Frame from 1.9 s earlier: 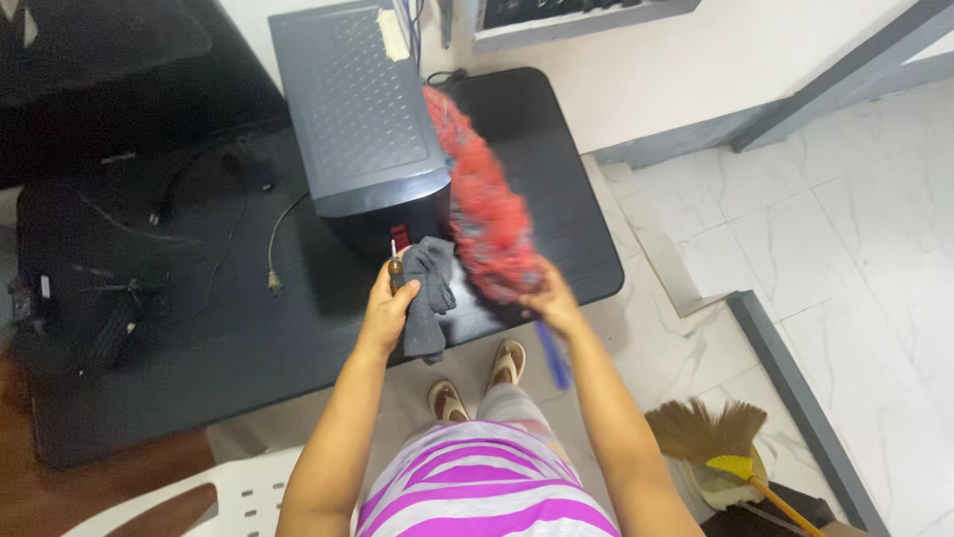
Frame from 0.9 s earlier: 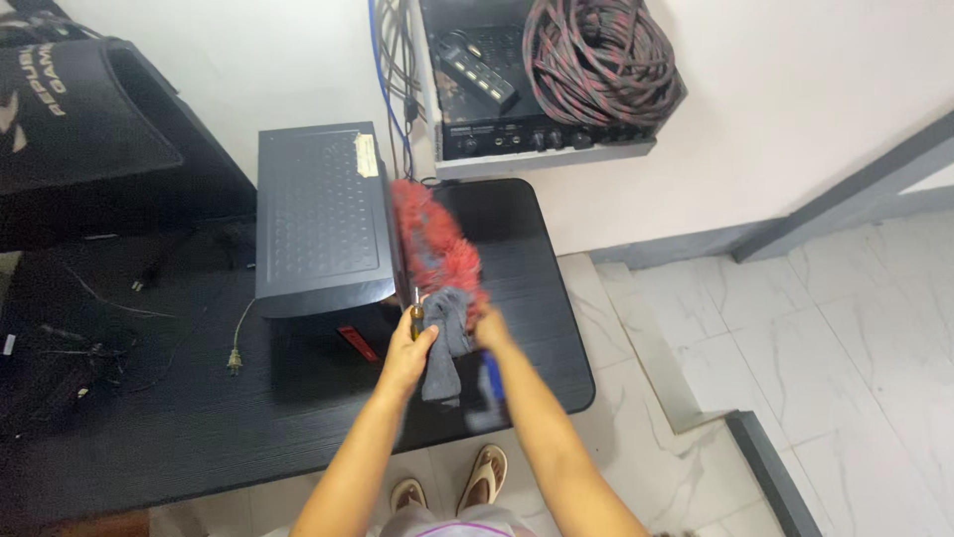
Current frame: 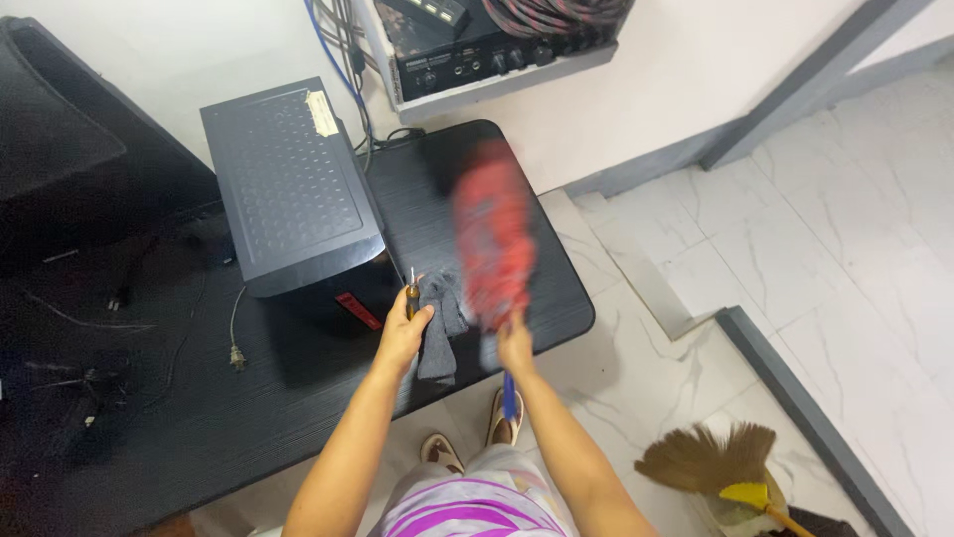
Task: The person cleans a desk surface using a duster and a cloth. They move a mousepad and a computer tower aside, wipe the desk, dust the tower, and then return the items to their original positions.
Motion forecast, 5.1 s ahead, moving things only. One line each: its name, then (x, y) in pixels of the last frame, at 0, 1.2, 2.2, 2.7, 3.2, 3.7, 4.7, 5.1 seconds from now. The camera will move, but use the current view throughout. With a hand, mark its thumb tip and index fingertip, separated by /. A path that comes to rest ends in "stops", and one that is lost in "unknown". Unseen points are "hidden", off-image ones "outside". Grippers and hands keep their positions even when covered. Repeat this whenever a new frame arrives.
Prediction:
red fluffy duster with blue handle: (495, 246) (506, 319) (333, 398) (342, 385) (533, 345) (442, 317) (397, 156) (396, 137)
gray cloth: (440, 321) (391, 394) (359, 474) (286, 449) (305, 409) (325, 377) (323, 369) (296, 359)
small amber-handled screwdriver: (411, 295) (362, 368) (318, 452) (244, 431) (271, 380) (288, 348) (274, 346) (246, 338)
left hand: (431, 309)/(425, 282) (381, 382)/(374, 353) (342, 462)/(331, 436) (271, 438)/(266, 417) (292, 396)/(290, 368) (312, 365)/(309, 336) (304, 359)/(295, 329) (280, 348)/(265, 312)
right hand: (503, 320)/(512, 300) (537, 398)/(535, 388) (444, 441)/(433, 428) (412, 435)/(407, 421) (547, 425)/(553, 414) (464, 397)/(470, 373) (448, 266)/(452, 247) (449, 274)/(456, 253)

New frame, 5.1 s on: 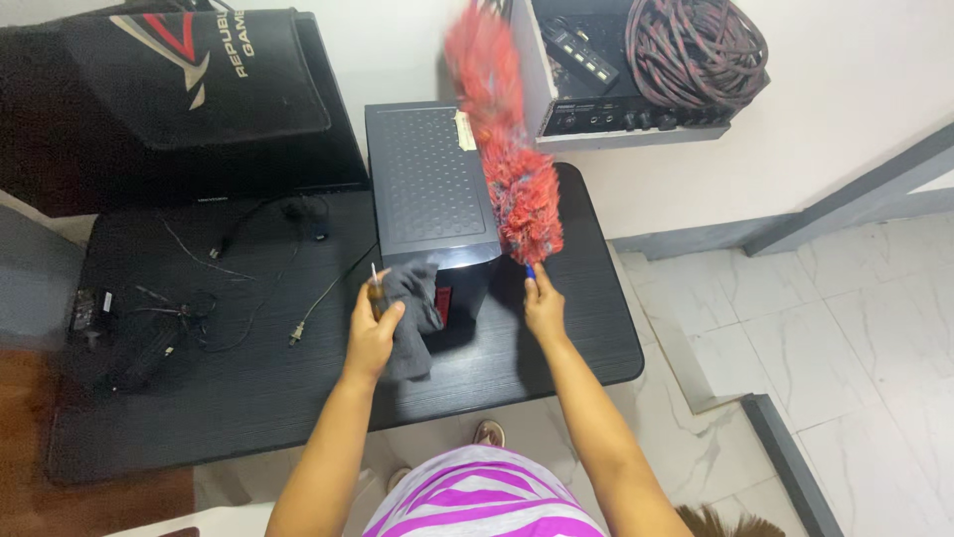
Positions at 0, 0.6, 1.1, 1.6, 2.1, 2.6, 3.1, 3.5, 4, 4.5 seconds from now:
red fluffy duster with blue handle: (510, 157) (506, 206) (506, 175) (503, 143) (507, 235) (511, 172) (505, 172) (503, 164) (503, 177) (515, 203)
gray cloth: (410, 316) (416, 288) (405, 300) (404, 301) (402, 298) (403, 301) (403, 296) (405, 297) (414, 297) (413, 296)
small amber-handled screwdriver: (376, 289) (381, 255) (371, 268) (370, 269) (368, 268) (371, 270) (370, 266) (373, 266) (391, 262) (390, 260)
left hand: (401, 303)/(394, 272) (404, 274)/(396, 239) (396, 285)/(388, 251) (395, 286)/(389, 252) (394, 283)/(386, 249) (394, 286)/(388, 253) (396, 282)/(388, 249) (397, 283)/(388, 249) (407, 281)/(399, 246) (406, 279)/(399, 245)
right hand: (528, 281)/(536, 265) (513, 294)/(518, 278) (510, 282)/(514, 268) (507, 276)/(514, 258) (506, 302)/(503, 289) (503, 270)/(506, 254) (526, 281)/(532, 264) (509, 274)/(511, 257) (501, 283)/(500, 270) (533, 322)/(540, 305)

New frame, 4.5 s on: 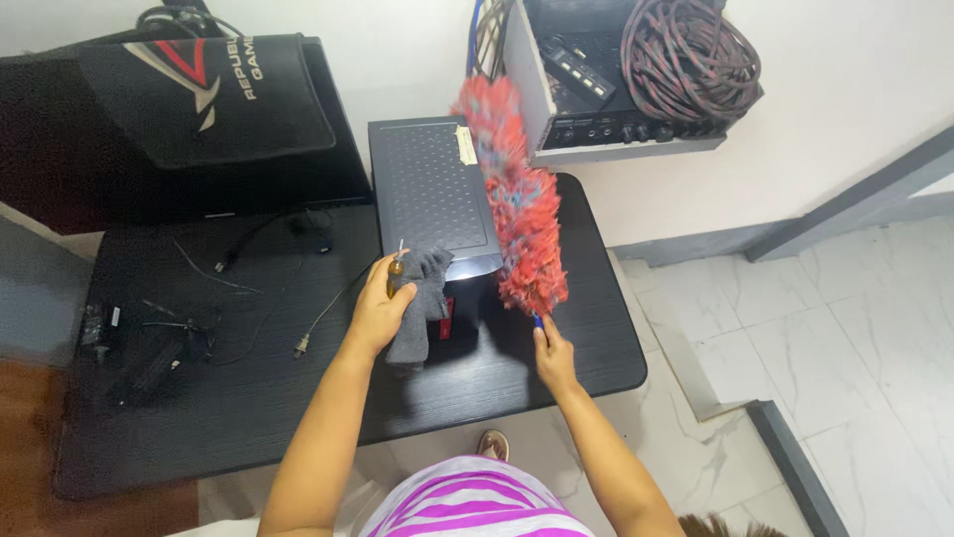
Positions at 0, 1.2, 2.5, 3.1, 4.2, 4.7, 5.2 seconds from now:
red fluffy duster with blue handle: (519, 209) (575, 268) (518, 102) (522, 240) (601, 259) (545, 251) (528, 280)
gray cloth: (419, 303) (419, 305) (420, 305) (420, 298) (427, 295) (432, 297) (438, 293)
small amber-handled screwdriver: (396, 267) (392, 264) (392, 266) (392, 259) (402, 254) (407, 256) (414, 257)
left hand: (412, 286)/(405, 252) (411, 285)/(403, 250) (412, 286)/(405, 249) (414, 279)/(408, 244) (423, 276)/(417, 243) (427, 278)/(421, 245) (433, 277)/(425, 242)
right hand: (537, 327)/(544, 310) (657, 381)/(653, 358) (532, 235)/(542, 203) (538, 323)/(541, 300) (574, 318)/(587, 302) (530, 321)/(536, 297) (540, 372)/(538, 347)

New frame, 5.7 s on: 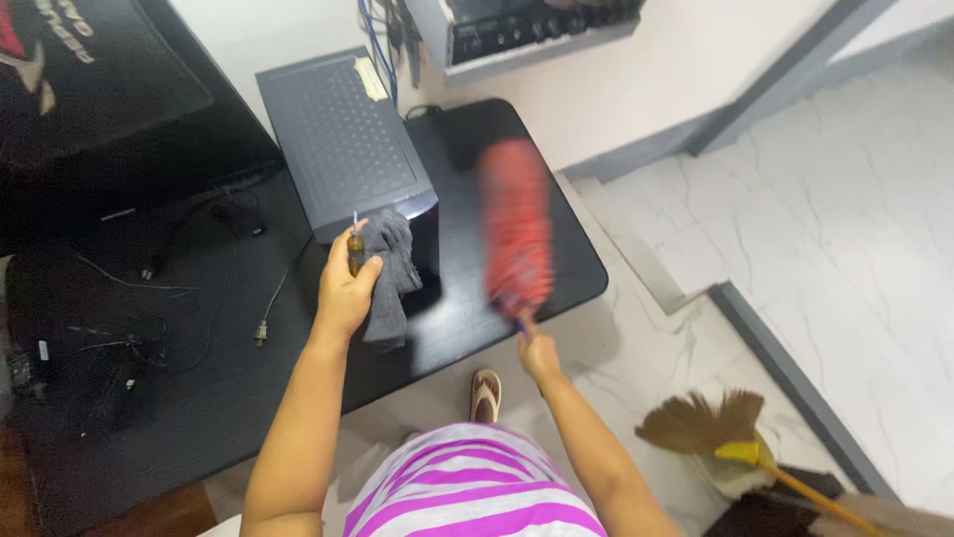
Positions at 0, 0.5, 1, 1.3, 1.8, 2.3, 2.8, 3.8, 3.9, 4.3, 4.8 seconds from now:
red fluffy duster with blue handle: (517, 236) (516, 249) (566, 229) (483, 258) (473, 242) (554, 195) (481, 363) (329, 349) stops
gray cloth: (389, 273) (390, 295) (360, 302) (365, 292) (349, 272) (345, 272) (337, 270) (367, 292) (378, 294) (418, 290) (453, 275)
small amber-handled screwdriver: (355, 243) (362, 263) (327, 268) (328, 262) (295, 250) (299, 246) (293, 240) (339, 249) (352, 252) (394, 252) (434, 236)
black computer tower: (350, 161) (350, 161) (350, 161) (350, 161) (350, 161) (350, 161) (350, 161) (371, 161) (379, 160) (409, 154) (469, 143)
left hand: (376, 259)/(363, 224) (381, 280)/(372, 244) (352, 283)/(339, 250) (353, 276)/(338, 242) (329, 257)/(300, 229) (329, 254)/(301, 225) (322, 253)/(301, 219) (362, 261)/(351, 238) (376, 264)/(362, 236) (420, 265)/(399, 232) (461, 253)/(440, 213)
right hand: (519, 333)/(523, 306) (514, 349)/(517, 322) (544, 322)/(553, 293) (523, 336)/(517, 310) (515, 316)/(511, 288) (568, 282)/(573, 268) (573, 312)/(567, 308) (473, 202)/(460, 181) (487, 192)/(466, 177) (525, 178)/(499, 169) (565, 182)/(543, 172)

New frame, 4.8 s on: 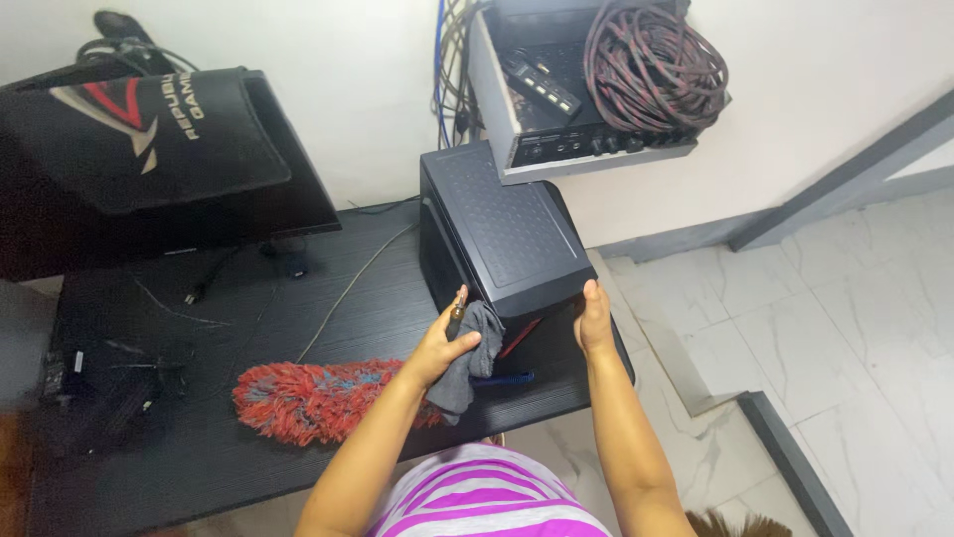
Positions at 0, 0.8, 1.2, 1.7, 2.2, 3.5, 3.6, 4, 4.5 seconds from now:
gray cloth: (468, 355) (483, 332) (486, 326) (509, 301) (528, 287) (527, 271) (528, 272) (517, 286) (439, 335)
small amber-handled screwdriver: (456, 313) (480, 295) (486, 286) (508, 261) (525, 251) (526, 231) (528, 231) (517, 243) (418, 303)
black computer tower: (502, 243) (554, 249) (554, 244) (573, 231) (584, 221) (575, 215) (575, 215) (574, 218) (559, 199)
left hand: (479, 336)/(466, 290) (496, 321)/(491, 274) (485, 294)/(491, 273) (510, 264)/(518, 251) (536, 257)/(531, 239) (523, 227)/(542, 238) (527, 229)/(542, 236) (514, 247)/(521, 244) (436, 314)/(435, 304)
right hand: (593, 282)/(573, 266) (623, 289)/(613, 270) (608, 308)/(587, 299) (615, 280)/(603, 273) (627, 252)/(619, 255) (620, 225)/(608, 227) (620, 223)/(608, 225) (603, 239)/(604, 241) (476, 307)/(472, 296)

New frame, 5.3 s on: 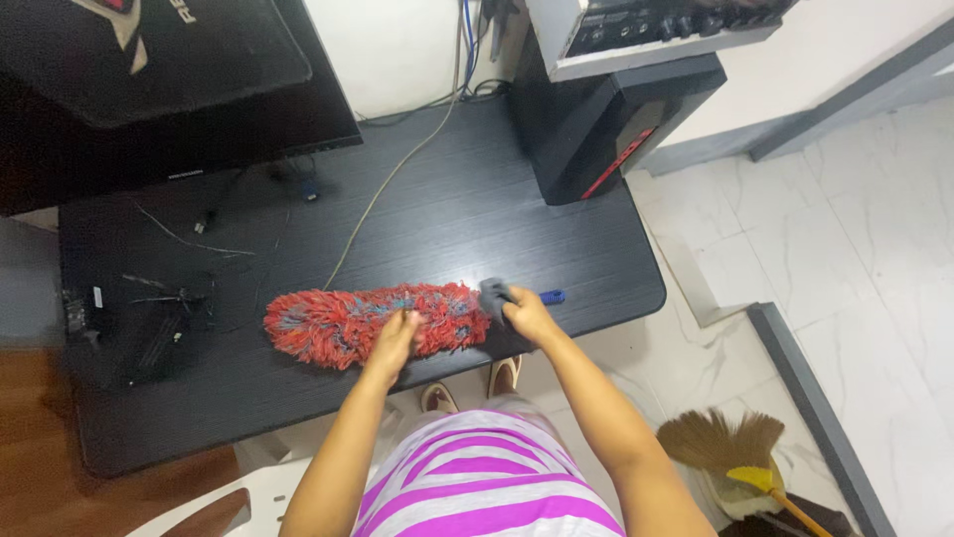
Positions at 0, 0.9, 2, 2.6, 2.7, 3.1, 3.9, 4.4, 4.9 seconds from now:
red fluffy duster with blue handle: (380, 322) (390, 317) (481, 202) (486, 212) (487, 213) (506, 199) (460, 186) (390, 238) (406, 263)
gray cloth: (495, 298) (503, 302) (541, 294) (566, 288) stops
small amber-handled screwdriver: (405, 310) (400, 334) (376, 307) (358, 262) (355, 272) (336, 276) (261, 288) (263, 296) (263, 304)
beige power cord with plug: (385, 182) (385, 182) (385, 182) (385, 182) (380, 194) (356, 162) (307, 188) stops
left hand: (415, 314)/(423, 321) (417, 343)/(422, 336) (395, 307)/(399, 295) (357, 276)/(354, 262) (354, 285)/(352, 272) (346, 274)/(344, 273) (278, 283)/(251, 258) (282, 295)/(251, 273) (280, 301)/(248, 279)
right hand: (501, 304)/(494, 293) (500, 309)/(499, 298) (532, 267)/(546, 260) (510, 293)/(523, 265) (512, 295)/(522, 266) (511, 270)/(517, 254) (462, 250)/(467, 233) (455, 278)/(444, 258) (471, 326)/(460, 316)

